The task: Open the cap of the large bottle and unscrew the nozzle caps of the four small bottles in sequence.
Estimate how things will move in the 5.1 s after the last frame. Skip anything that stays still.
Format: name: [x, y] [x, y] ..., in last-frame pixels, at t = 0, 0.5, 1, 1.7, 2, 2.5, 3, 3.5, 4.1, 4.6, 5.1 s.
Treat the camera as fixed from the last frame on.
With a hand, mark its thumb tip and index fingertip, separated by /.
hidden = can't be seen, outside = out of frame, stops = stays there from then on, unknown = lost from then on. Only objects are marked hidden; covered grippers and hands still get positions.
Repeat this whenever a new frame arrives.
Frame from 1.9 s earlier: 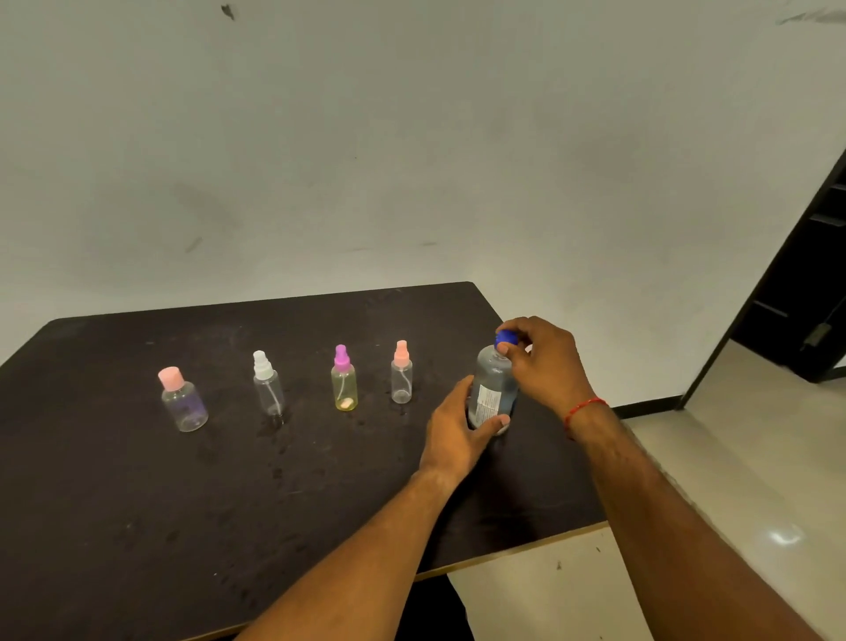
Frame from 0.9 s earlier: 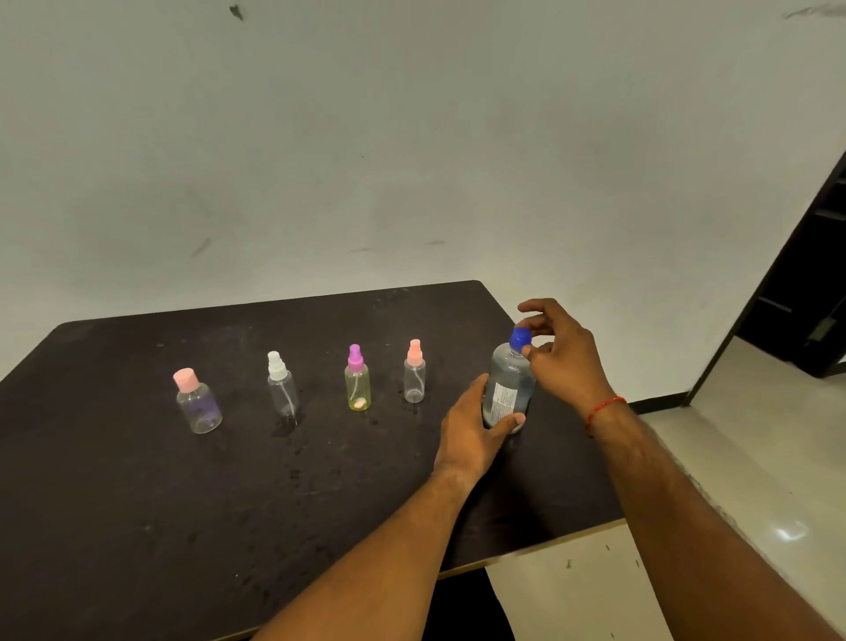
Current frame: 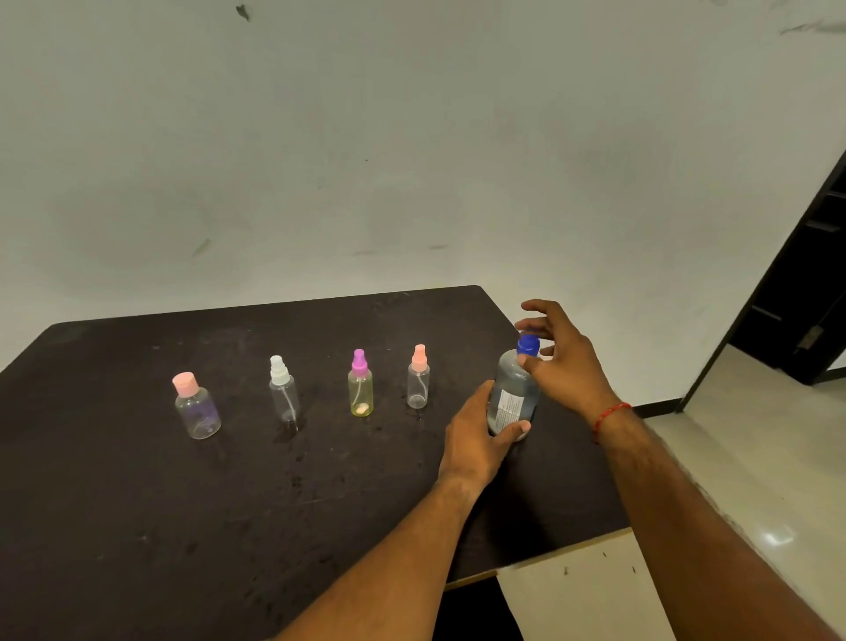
blue screw cap: [527, 345] [528, 344] [527, 345] [530, 344] [552, 347] [545, 452] [538, 466] stops
pink spray nozzle with tube: [419, 357] [419, 357] [419, 357] [419, 357] [419, 357] [419, 357] [419, 357] [419, 357] [421, 352] [415, 374] [419, 377]
small clear spray bottle: [418, 387] [418, 387] [418, 387] [418, 387] [418, 387] [418, 387] [418, 387] [418, 387] [414, 387] [402, 403] [406, 409]
left hand: [530, 419]/[497, 380] [530, 418]/[499, 381] [529, 419]/[499, 382] [527, 420]/[499, 383] [529, 421]/[498, 382] [527, 423]/[501, 383] [527, 421]/[494, 377] [426, 404]/[417, 394] [408, 406]/[393, 381] [413, 413]/[402, 413] [421, 412]/[410, 420]
right hand: [511, 359]/[523, 309] [513, 358]/[522, 316] [511, 357]/[515, 319] [511, 351]/[522, 339] [535, 352]/[548, 337] [538, 460]/[551, 432] [526, 482]/[542, 443] [502, 451]/[514, 431] [408, 357]/[418, 355] [400, 376]/[414, 388] [395, 385]/[411, 361]

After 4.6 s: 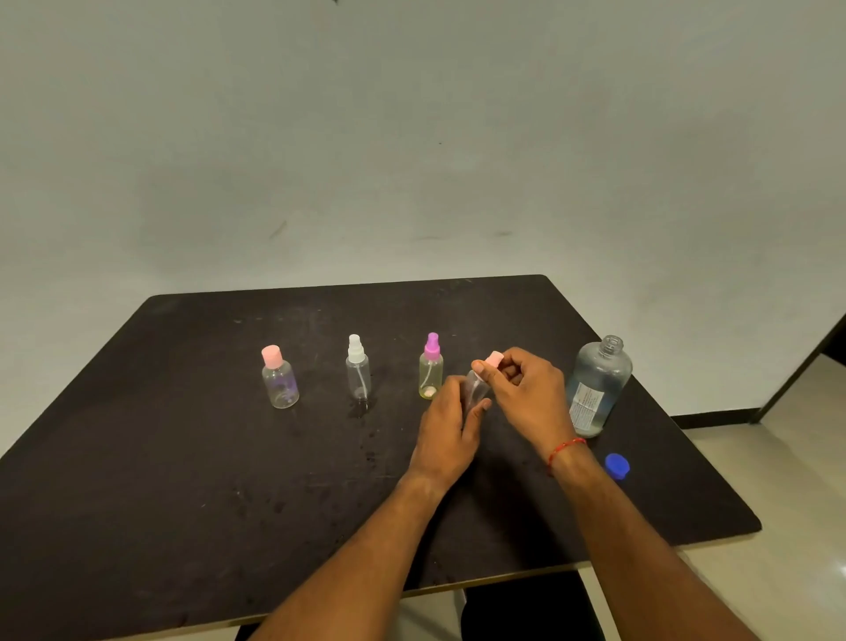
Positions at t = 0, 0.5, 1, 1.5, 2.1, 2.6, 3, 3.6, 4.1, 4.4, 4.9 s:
pink spray nozzle with tube: [493, 361] [497, 365] [494, 361] [492, 359] [492, 360] [492, 359] [494, 363] [542, 342] [536, 398] [516, 405] [512, 393]
small clear spray bottle: [476, 390] [479, 395] [476, 393] [477, 391] [474, 391] [473, 392] [474, 395] [478, 391] [474, 395] [480, 381] [482, 366]
left hand: [486, 400]/[473, 400] [494, 400]/[484, 407] [490, 397]/[482, 401] [485, 394]/[484, 399] [480, 394]/[475, 387] [488, 396]/[478, 386] [491, 400]/[482, 387] [487, 403]/[482, 388] [486, 408]/[478, 391] [496, 395]/[483, 382] [497, 375]/[482, 365]
right hand: [477, 362]/[491, 375] [471, 371]/[488, 348] [478, 370]/[502, 341] [487, 368]/[498, 336] [478, 368]/[493, 330] [472, 367]/[491, 332] [482, 376]/[484, 343] [542, 341]/[530, 334] [527, 396]/[535, 392] [509, 408]/[514, 399] [510, 399]/[513, 388]

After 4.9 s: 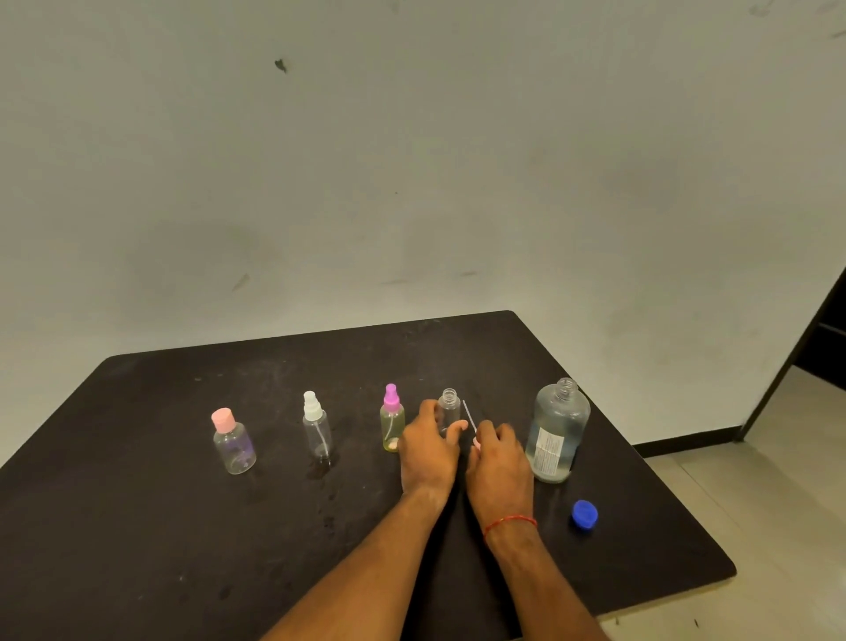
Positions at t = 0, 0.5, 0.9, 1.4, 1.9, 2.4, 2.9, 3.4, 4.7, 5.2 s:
purple spray nozzle with tube: [391, 395] [391, 395] [391, 395] [391, 395] [389, 399] [383, 405] [389, 409] [388, 409] [390, 404] [429, 380]
small yellowish spray bottle: [391, 427] [391, 427] [391, 427] [391, 427] [384, 431] [378, 438] [384, 439] [380, 442] [380, 439] [372, 434]
left hand: [461, 421]/[446, 412] [465, 424]/[429, 395] [418, 444]/[397, 424] [393, 439]/[376, 413] [396, 444]/[374, 411] [389, 445]/[381, 423] [395, 447]/[384, 425] [394, 444]/[382, 424] [393, 445]/[380, 424] [382, 442]/[370, 421]
right hand: [475, 446]/[478, 435] [471, 446]/[474, 429] [464, 451]/[475, 429] [410, 415]/[424, 396] [380, 406]/[385, 406] [375, 417]/[377, 416] [391, 429]/[363, 400] [375, 425]/[369, 397] [370, 414]/[379, 407] [430, 395]/[408, 382]

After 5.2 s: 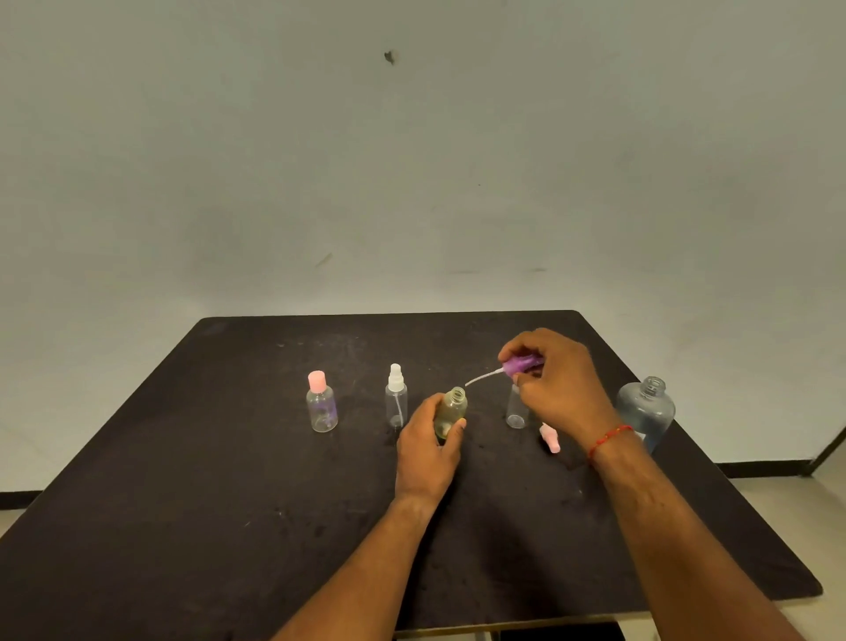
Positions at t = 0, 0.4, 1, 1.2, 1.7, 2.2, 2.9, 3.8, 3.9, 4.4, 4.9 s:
purple spray nozzle with tube: [521, 363] [504, 418] [487, 430] stops
white spray nozzle with tube: [395, 377] [395, 377] [395, 377] [395, 377] [395, 377] [395, 377] [394, 378] [385, 387] stops
small clear spray bottle: [397, 406] [397, 406] [397, 406] [397, 406] [397, 406] [397, 406] [389, 410] [380, 419] stops
left hand: [461, 420]/[450, 399] [459, 417]/[446, 398] [461, 419]/[452, 398] [459, 422]/[453, 400] [460, 414]/[435, 388] [384, 417]/[371, 403] [396, 421]/[369, 392] [396, 425]/[387, 401] stops
right hand: [520, 377]/[501, 363] [495, 412]/[506, 418] [479, 430]/[486, 432] [479, 430]/[485, 432] [479, 427]/[487, 428] [475, 424]/[483, 413] [385, 384]/[397, 383] [371, 404]/[374, 381] [377, 395]/[384, 388] [385, 402]/[375, 390] [385, 413]/[365, 386]

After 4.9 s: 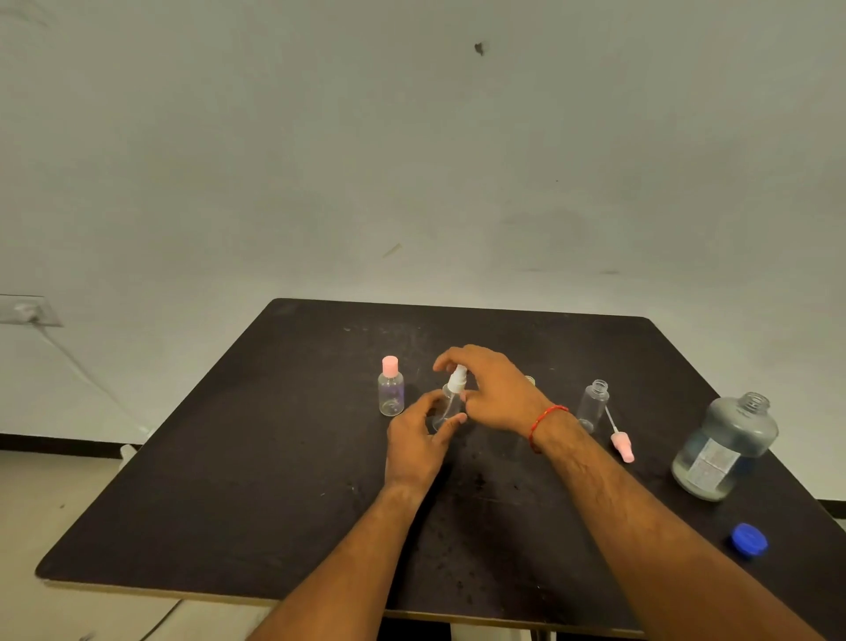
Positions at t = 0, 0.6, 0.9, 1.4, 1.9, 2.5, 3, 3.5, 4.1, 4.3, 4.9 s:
white spray nozzle with tube: [457, 379] [460, 375] [459, 382] [462, 381] [499, 353] [489, 436] stops
left hand: [464, 417]/[456, 397] [465, 418]/[455, 400] [465, 419]/[455, 396] [464, 420]/[458, 399] [459, 412]/[448, 396] [454, 414]/[441, 394] [458, 412]/[449, 396] [459, 413]/[451, 394] [455, 404]/[433, 381] [438, 411]/[424, 397] [390, 405]/[362, 380]
right hand: [457, 404]/[439, 375] [440, 383]/[453, 368] [459, 398]/[442, 374] [449, 403]/[441, 367] [504, 370]/[482, 359] [483, 434]/[495, 438] [478, 433]/[480, 428] [475, 435]/[481, 418] [477, 431]/[489, 416] [474, 428]/[483, 423] [409, 386]/[415, 369]

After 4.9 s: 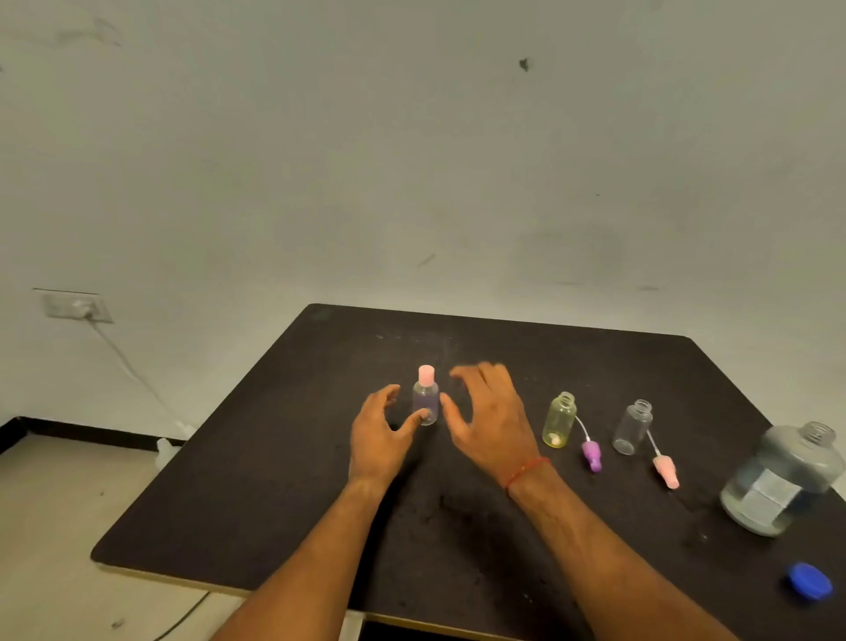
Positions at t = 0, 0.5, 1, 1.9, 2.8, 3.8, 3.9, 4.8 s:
pink screw cap: [426, 375] [421, 376] [414, 382] [422, 383] [429, 374] [447, 422] stops
left hand: [425, 414]/[398, 388] [432, 418]/[405, 383] [426, 417]/[416, 394] [431, 420]/[419, 396] [431, 420]/[418, 396] [420, 419]/[413, 386] stops
right hand: [448, 397]/[454, 380] [409, 381]/[420, 374] [416, 390]/[412, 384] [418, 397]/[409, 387] [425, 391]/[415, 375] [451, 419]/[446, 422] [451, 418]/[446, 422] [455, 424]/[447, 431]

